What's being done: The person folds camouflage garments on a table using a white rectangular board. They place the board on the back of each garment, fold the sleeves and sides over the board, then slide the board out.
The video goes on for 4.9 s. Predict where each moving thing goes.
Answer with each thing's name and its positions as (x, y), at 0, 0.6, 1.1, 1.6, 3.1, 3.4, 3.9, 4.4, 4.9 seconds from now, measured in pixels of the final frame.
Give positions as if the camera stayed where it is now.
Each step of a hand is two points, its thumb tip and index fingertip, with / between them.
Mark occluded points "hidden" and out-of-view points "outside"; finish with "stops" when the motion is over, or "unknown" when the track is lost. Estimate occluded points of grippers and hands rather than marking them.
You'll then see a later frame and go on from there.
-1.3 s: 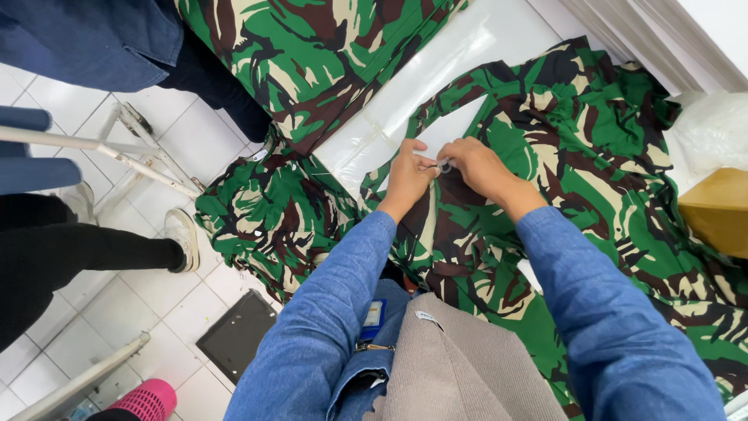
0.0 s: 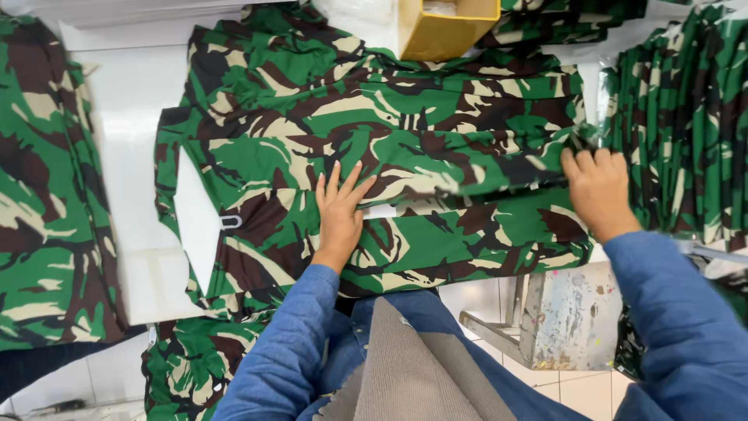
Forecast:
green camouflage shirt: (397, 210) (389, 210) (408, 208) (296, 241) (354, 192) stops
left hand: (353, 211)/(375, 180) (369, 252)/(346, 214) (406, 231)/(403, 198) (324, 265)/(299, 250) (247, 130)/(244, 142) (283, 221)/(285, 222) (292, 242)/(301, 244) (259, 155)/(254, 151) (378, 117)/(369, 105)
right hand: (577, 166)/(568, 154) (549, 148)/(567, 139) (601, 170)/(604, 159) (200, 207)/(182, 159) (376, 85)/(388, 85) (377, 85)/(387, 83) (375, 82)/(385, 82) (387, 105)/(382, 87) (386, 114)/(379, 93)

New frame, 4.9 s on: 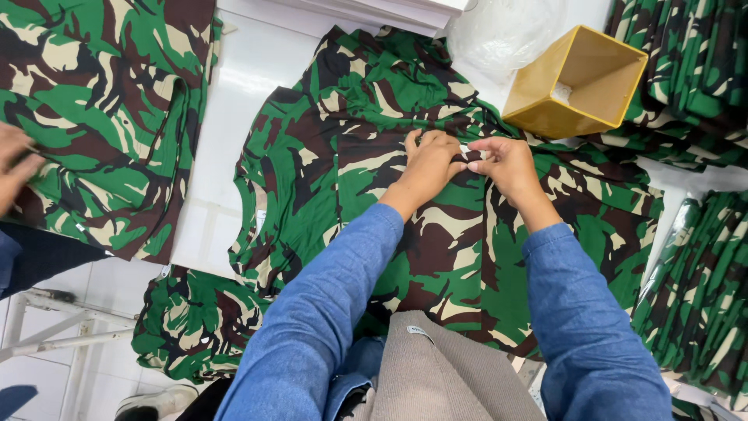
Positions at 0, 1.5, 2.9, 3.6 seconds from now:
right hand: (471, 166)/(473, 145) (478, 138)/(475, 137) (457, 145)/(457, 145) (471, 148)/(471, 153)

